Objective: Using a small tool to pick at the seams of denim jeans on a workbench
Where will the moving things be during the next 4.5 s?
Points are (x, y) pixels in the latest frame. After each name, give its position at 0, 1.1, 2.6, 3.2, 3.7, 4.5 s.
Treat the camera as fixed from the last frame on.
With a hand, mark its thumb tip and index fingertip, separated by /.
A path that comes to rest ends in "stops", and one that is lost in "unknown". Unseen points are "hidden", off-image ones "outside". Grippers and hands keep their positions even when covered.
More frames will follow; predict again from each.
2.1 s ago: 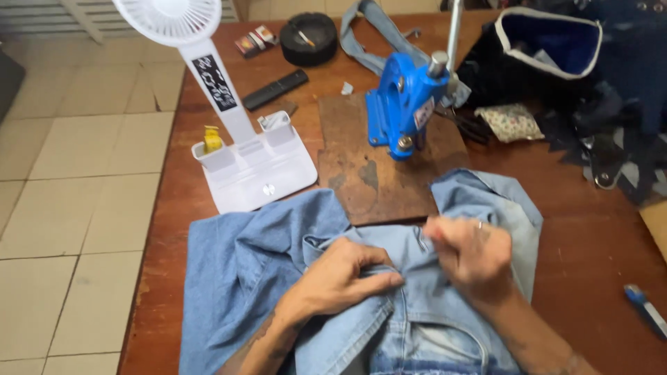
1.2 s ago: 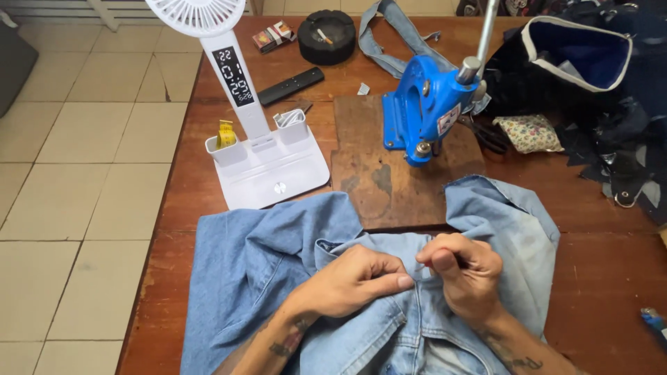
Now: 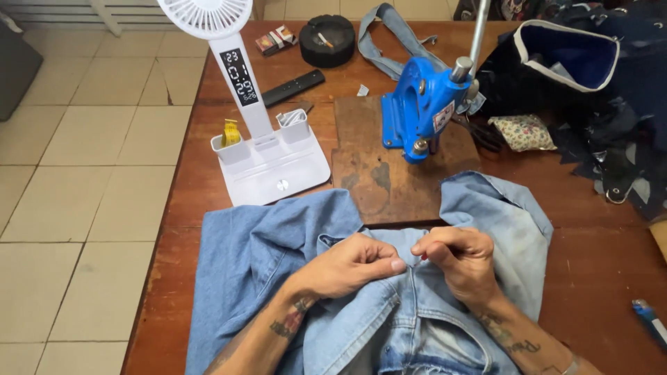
small red seam ripper: (425, 253) (415, 245) (454, 273) (483, 238) (436, 245) (438, 268)
left hand: (405, 264)/(376, 278) (399, 259)/(376, 276) (425, 277)/(428, 261) (420, 281)/(403, 278) (424, 285)/(408, 282) (416, 287)/(387, 292)
right hand: (431, 248)/(419, 254) (404, 245)/(401, 250) (447, 279)/(437, 263) (471, 244)/(457, 228) (434, 248)/(418, 242) (432, 273)/(423, 274)

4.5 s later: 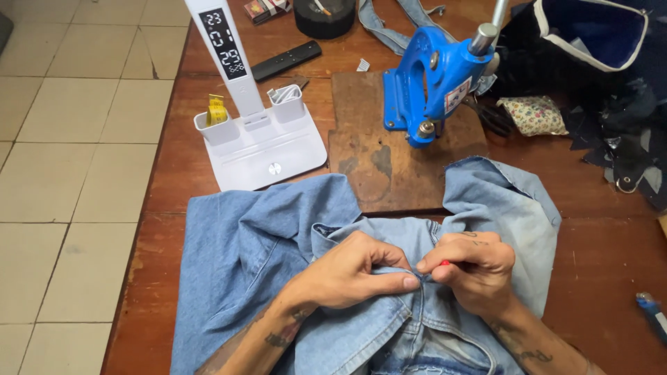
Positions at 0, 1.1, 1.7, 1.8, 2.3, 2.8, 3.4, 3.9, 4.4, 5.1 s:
small red seam ripper: (442, 265) (436, 255) (421, 272) (411, 272) (459, 248) (446, 261) (405, 274) (448, 258) (659, 171) (426, 224)
left hand: (417, 283)/(385, 288) (413, 278)/(370, 278) (409, 271)/(373, 278) (408, 268)/(372, 276) (407, 273)/(391, 287) (407, 268)/(366, 274) (400, 257)/(379, 276) (422, 274)/(420, 264) (419, 286)/(413, 279) (411, 273)/(381, 282)
right hand: (435, 271)/(425, 269) (429, 263)/(421, 265) (409, 275)/(408, 265) (402, 272)/(405, 264) (453, 249)/(440, 248) (436, 267)/(426, 260) (399, 265)/(398, 248) (438, 261)/(438, 239) outside/(656, 164) (416, 230)/(404, 217)

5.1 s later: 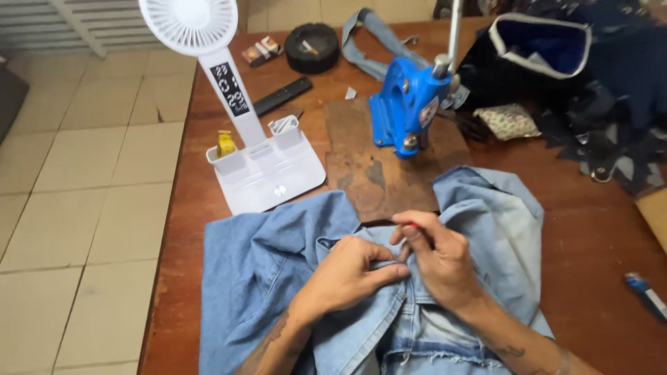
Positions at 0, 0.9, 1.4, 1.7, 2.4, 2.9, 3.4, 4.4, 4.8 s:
small red seam ripper: (414, 226) (432, 252) (428, 256) (403, 255) (425, 246) (425, 247) (416, 258) (427, 244) (432, 256)
left hand: (406, 272)/(381, 284) (398, 261)/(365, 273) (397, 257)/(364, 270) (393, 252)/(361, 268) (396, 256)/(363, 271) (396, 256)/(362, 270) (393, 254)/(361, 269) (395, 254)/(360, 268) (397, 258)/(364, 274)
right hand: (405, 232)/(394, 222) (430, 254)/(417, 258) (425, 260)/(413, 261) (402, 255)/(398, 251) (423, 249)/(413, 254) (423, 250)/(413, 255) (413, 261)/(405, 257) (422, 248)/(413, 251) (424, 260)/(416, 255)

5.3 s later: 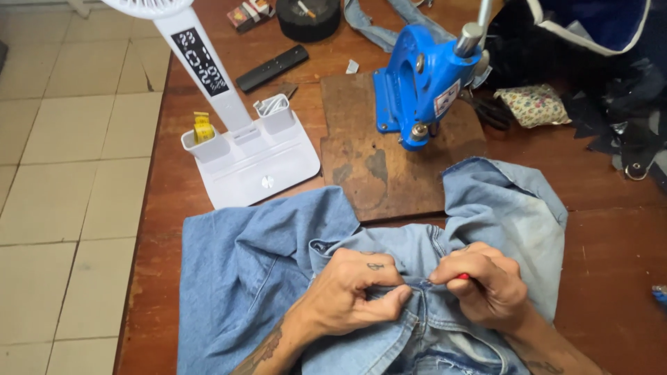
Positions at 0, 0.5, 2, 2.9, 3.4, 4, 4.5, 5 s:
light blue denim jeans: (429, 300) (432, 302) (432, 305) (431, 304) (430, 305) (436, 303) (455, 319) (441, 309)
small red seam ripper: (461, 277) (452, 280) (456, 259) (453, 263) (447, 266) (461, 251) (468, 258) (472, 223)
left hand: (411, 290)/(392, 302) (408, 287)/(382, 298) (403, 279)/(370, 294) (400, 277)/(368, 293) (400, 278)/(367, 295) (407, 276)/(381, 280) (441, 293)/(401, 297) (424, 279)/(417, 279)
right hand: (455, 283)/(438, 276) (446, 288)/(432, 280) (451, 270)/(437, 265) (445, 271)/(431, 265) (440, 276)/(429, 273) (451, 255)/(442, 245) (464, 256)/(461, 242) (465, 225)/(463, 211)

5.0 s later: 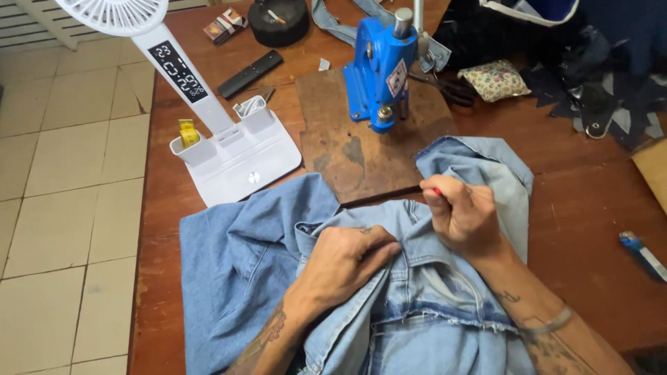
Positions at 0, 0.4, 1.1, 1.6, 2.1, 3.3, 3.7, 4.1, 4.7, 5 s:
light blue denim jeans: (415, 273) (417, 279) (410, 258) (405, 261) stops
small red seam ripper: (436, 192) (467, 192) (448, 209) (429, 232) (424, 237) (408, 244) (423, 232) stops
left hand: (396, 247)/(392, 250) (396, 248)/(393, 251) (393, 247)/(392, 253) (387, 254)/(387, 258) (388, 256)/(386, 259) (386, 253)/(380, 261) (386, 254)/(384, 261) (385, 254)/(383, 261) (383, 251)/(382, 260) (382, 249)/(381, 259)
right hand: (429, 194)/(428, 183) (450, 196)/(440, 178) (440, 218)/(424, 224) (423, 238)/(412, 242) (419, 243)/(408, 247) (403, 245)/(394, 242) (416, 238)/(405, 240) (412, 238)/(401, 242) (416, 242)/(408, 243) (412, 241)/(402, 243)

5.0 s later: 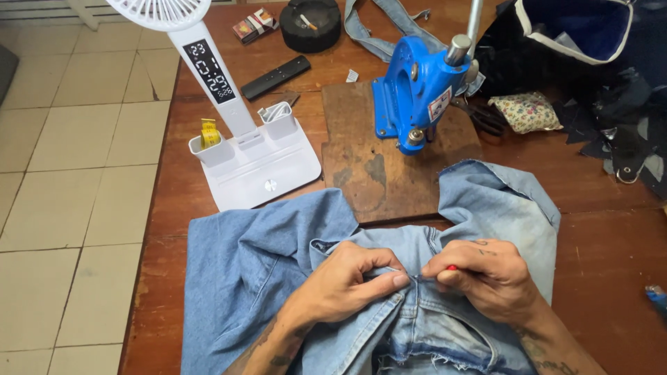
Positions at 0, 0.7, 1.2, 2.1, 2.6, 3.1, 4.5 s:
light blue denim jeans: (425, 298) (428, 306) (428, 303) (423, 302) (423, 301) (423, 299) (434, 308)
small red seam ripper: (448, 269) (416, 284) (462, 267) (415, 280) (446, 262) (424, 271) hidden
left hand: (405, 278)/(401, 288) (403, 275)/(396, 291) (401, 278)/(392, 290) (397, 274)/(390, 286) (395, 276)/(390, 286) (394, 273)/(386, 287) (391, 274)/(382, 282)
right hand: (440, 275)/(428, 274) (412, 292)/(410, 279) (452, 271)/(437, 266) (418, 286)/(406, 273) (438, 271)/(424, 266) (424, 278)/(412, 266) (503, 227)/(486, 214)

